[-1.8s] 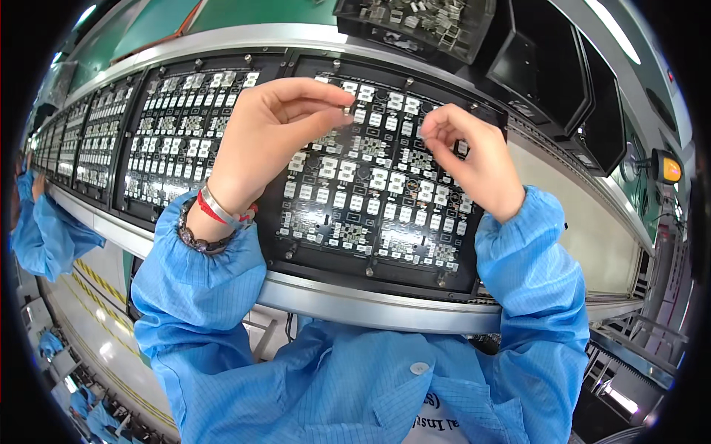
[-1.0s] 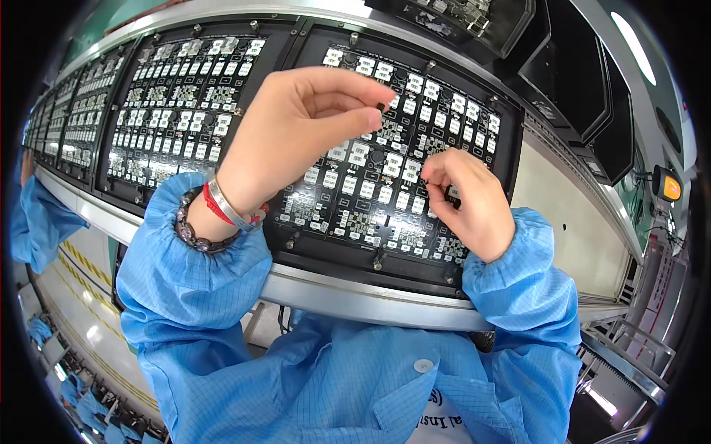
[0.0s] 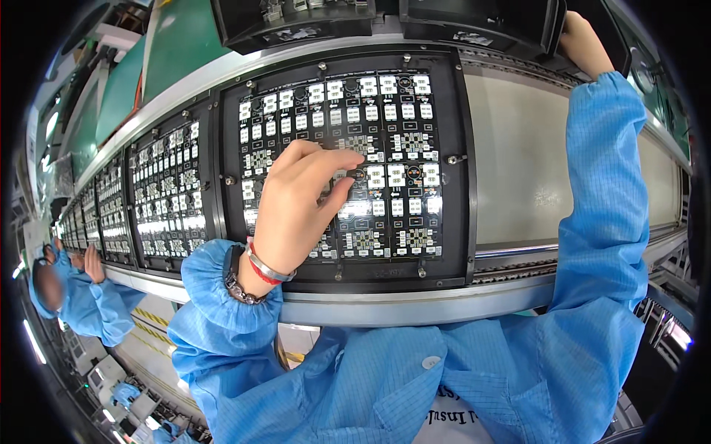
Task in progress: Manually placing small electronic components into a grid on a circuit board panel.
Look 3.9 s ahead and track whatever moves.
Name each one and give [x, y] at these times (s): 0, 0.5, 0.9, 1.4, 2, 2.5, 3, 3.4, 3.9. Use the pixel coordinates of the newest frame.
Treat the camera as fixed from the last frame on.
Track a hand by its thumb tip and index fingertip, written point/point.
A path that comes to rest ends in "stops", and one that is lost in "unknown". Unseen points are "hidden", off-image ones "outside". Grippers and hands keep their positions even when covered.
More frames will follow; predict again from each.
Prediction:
small round black component: hidden hidden hidden hidden hidden hidden [370, 96] [359, 75] [388, 81]
left hand: [343, 183]/[356, 160] [341, 191]/[364, 174] [372, 99]/[415, 74] [418, 13]/[420, 5] [443, 20]/[428, 7] [396, 25]/[416, 18] [359, 99]/[371, 89] [352, 85]/[361, 71] [380, 88]/[387, 76]
right hand: [552, 30]/[547, 21] [569, 19]/[565, 13] [519, 47]/[514, 37] [401, 88]/[396, 75] [440, 77]/[436, 58] [551, 30]/[546, 25] [547, 31]/[540, 22] [567, 31]/[562, 25] [588, 35]/[583, 27]

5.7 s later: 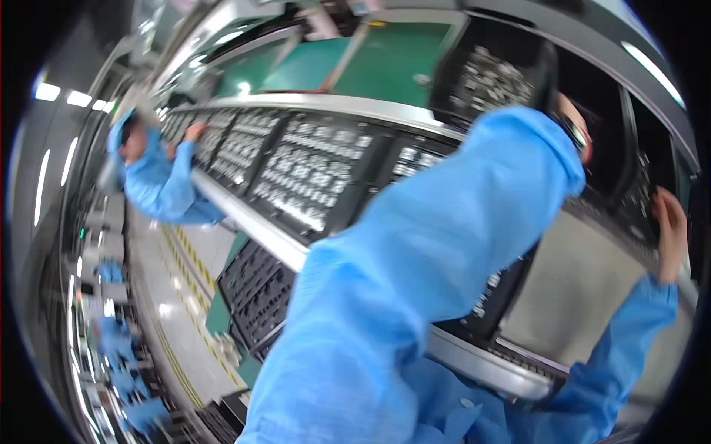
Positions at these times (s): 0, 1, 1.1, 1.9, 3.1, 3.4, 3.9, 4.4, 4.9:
small round black component: hidden hidden hidden [458, 192] [470, 218] [477, 220] [482, 245] hidden hidden
left hand: [555, 105]/[550, 101] [606, 164]/[606, 154] [609, 168]/[610, 157] [450, 198]/[467, 190] [463, 224]/[476, 219] [469, 225]/[484, 218] [473, 244]/[487, 238] [471, 246]/[488, 237] [465, 246]/[485, 238]
right hand: [663, 209]/[661, 198] [653, 215]/[654, 210] [653, 215]/[654, 209] [511, 257]/[503, 246] [496, 259]/[493, 250] [493, 259]/[490, 247] [523, 244]/[525, 224] [520, 245]/[519, 226] [518, 245]/[516, 226]

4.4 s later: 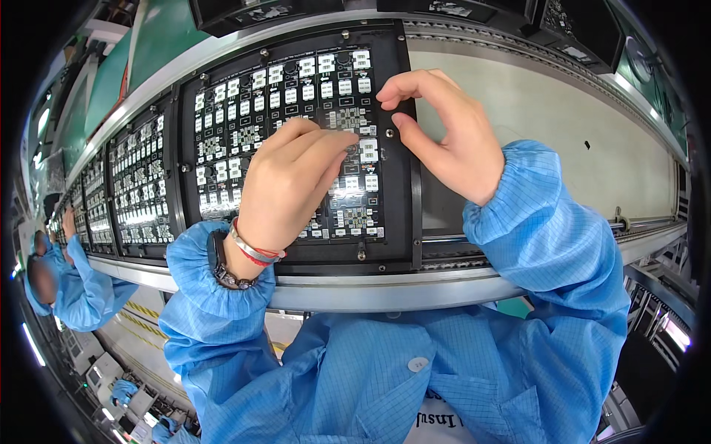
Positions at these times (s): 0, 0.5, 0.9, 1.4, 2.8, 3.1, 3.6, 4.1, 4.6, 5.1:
handful of metal connectors: hidden hidden hidden hidden hidden outside outside [260, 51] [151, 131] [135, 147]
silver metal connector: hidden hidden hidden hidden hidden hidden hidden hidden [138, 114] [131, 135]
left hand: [336, 159]/[351, 136] [329, 164]/[347, 139] [323, 161]/[341, 145] [275, 74]/[285, 51] outside outside outside [236, 21]/[272, 17] [138, 116]/[155, 109] [123, 141]/[135, 127]

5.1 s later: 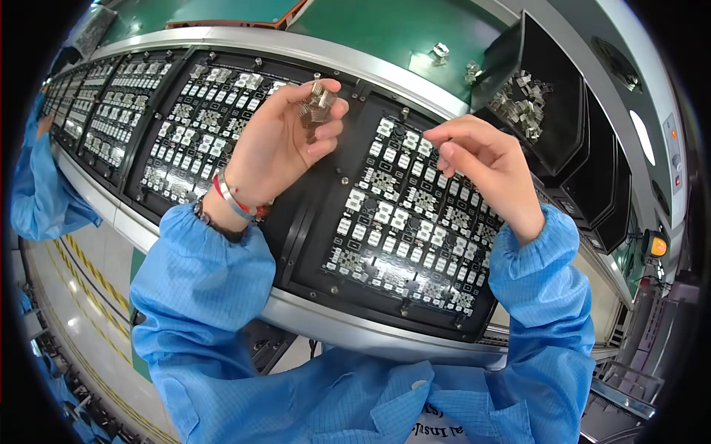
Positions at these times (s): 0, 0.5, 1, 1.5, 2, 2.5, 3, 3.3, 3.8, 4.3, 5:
handful of metal connectors: [317, 108] [315, 124] [308, 135] [313, 136] [329, 143] [345, 157] [379, 192] [371, 182] [336, 164] [339, 169] [344, 172]
silver metal connector: [440, 144] [397, 117] [390, 126] [391, 127] [387, 128] stops
silver metal connector: hidden hidden hidden hidden hidden hidden hidden [419, 128] [426, 143] stops
left hand: [309, 85]/[339, 89] [297, 88]/[338, 104] [296, 98]/[324, 115] [300, 100]/[328, 118] [315, 114]/[350, 127] [335, 117]/[379, 140] [388, 167]/[403, 188] [377, 151]/[404, 173] [343, 126]/[345, 159] [349, 131]/[350, 164] [354, 137]/[354, 168]
right hand: [445, 148]/[427, 138] [399, 127]/[391, 111] [403, 135]/[385, 106] [400, 136]/[381, 102] [395, 136]/[385, 118] [401, 128]/[388, 114] [400, 188]/[376, 164] [432, 146]/[410, 119] [440, 155]/[429, 136] [437, 155]/[426, 125] [437, 155]/[422, 124]

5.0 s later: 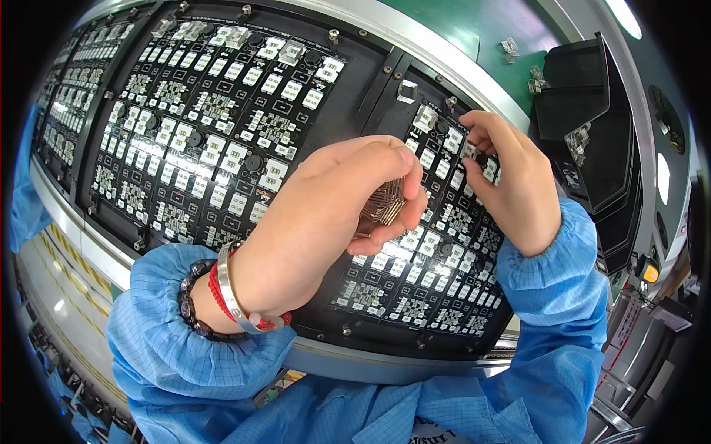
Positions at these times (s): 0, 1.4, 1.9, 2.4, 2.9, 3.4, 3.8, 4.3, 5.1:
handful of metal connectors: [383, 202] [404, 203] [418, 215] [422, 221] [445, 211] [449, 205] [453, 206] [455, 210] [440, 229]
silver metal connector: hidden [521, 175] [515, 182] [513, 179] [504, 177] stops
left hand: [405, 148]/[398, 197] [422, 159]/[435, 175] [455, 168]/[462, 188] [458, 183]/[470, 197] [461, 205]/[468, 204] [454, 204]/[471, 195] [453, 209]/[471, 197] [454, 214]/[472, 200] [475, 243]/[478, 221]
right hand: [477, 162]/[470, 122] [516, 191]/[517, 160] [514, 199]/[513, 178] [518, 193]/[515, 173] [508, 190]/[511, 160] [509, 188]/[511, 158] [510, 191]/[511, 158] [505, 194]/[509, 161] [520, 224]/[511, 218]

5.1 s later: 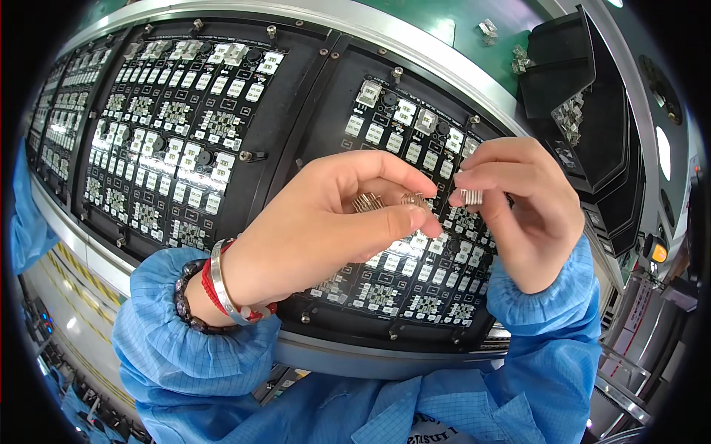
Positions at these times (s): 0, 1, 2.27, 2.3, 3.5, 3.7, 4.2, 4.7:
handful of metal connectors: [383, 203] [390, 224] [365, 197] [358, 195] hidden hidden hidden hidden
silver metal connector: [471, 196] [510, 172] [497, 171] [499, 173] hidden hidden hidden hidden
black perforated cover plate: hidden hidden hidden hidden [251, 408] [251, 408] [235, 420] hidden
left hand: [422, 214]/[432, 193] [420, 168]/[436, 217] [392, 161]/[393, 190] [377, 152]/[383, 178] [112, 302]/[103, 298] [144, 282]/[134, 279] [132, 334]/[125, 343] unknown
right hand: [482, 191]/[465, 183] [517, 183]/[510, 161] [505, 179]/[507, 160] [504, 180]/[508, 160] [518, 273]/[519, 268] [521, 265]/[519, 259] [522, 258]/[520, 252] [539, 284]/[538, 276]

